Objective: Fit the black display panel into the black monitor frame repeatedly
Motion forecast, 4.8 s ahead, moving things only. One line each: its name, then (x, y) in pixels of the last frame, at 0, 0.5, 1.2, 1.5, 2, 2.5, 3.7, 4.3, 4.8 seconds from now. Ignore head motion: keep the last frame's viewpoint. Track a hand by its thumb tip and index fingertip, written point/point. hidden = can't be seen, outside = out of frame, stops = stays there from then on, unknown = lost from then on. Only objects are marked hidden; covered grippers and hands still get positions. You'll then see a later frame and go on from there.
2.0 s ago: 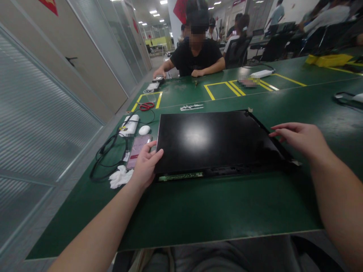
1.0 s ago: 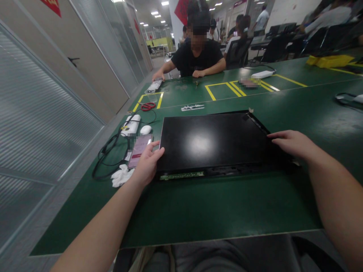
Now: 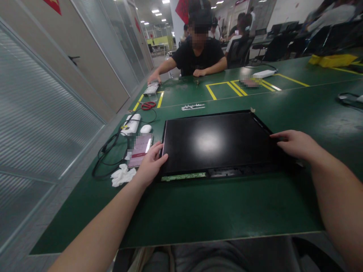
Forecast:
left hand: (169, 155)/(167, 146) (169, 156)/(168, 149) (169, 156)/(169, 148) (169, 156)/(169, 148) (168, 156)/(169, 146) (170, 167)/(171, 155) (169, 171)/(176, 161) (169, 171)/(177, 162) (165, 157)/(173, 153)

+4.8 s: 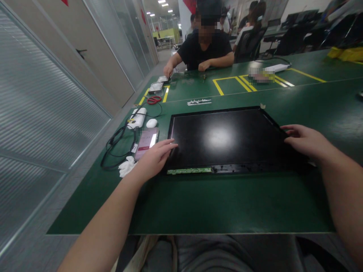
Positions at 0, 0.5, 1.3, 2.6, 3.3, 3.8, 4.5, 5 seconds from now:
left hand: (171, 151)/(179, 147) (170, 154)/(180, 145) (167, 154)/(179, 147) (170, 148)/(172, 137) (166, 141)/(161, 130) (172, 149)/(171, 140) (167, 150)/(172, 138) (170, 148)/(168, 139)

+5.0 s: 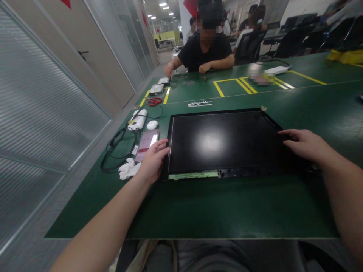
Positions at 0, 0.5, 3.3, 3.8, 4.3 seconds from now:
black display panel: (226, 141) (225, 142) (226, 128) (245, 128) hidden
left hand: (170, 150)/(168, 141) (172, 150)/(167, 139) (167, 146)/(168, 126) (160, 137)/(170, 132) (178, 158)/(179, 146)
right hand: (284, 141)/(278, 135) (284, 141)/(278, 134) (293, 124)/(283, 125) (325, 123)/(312, 115) unknown

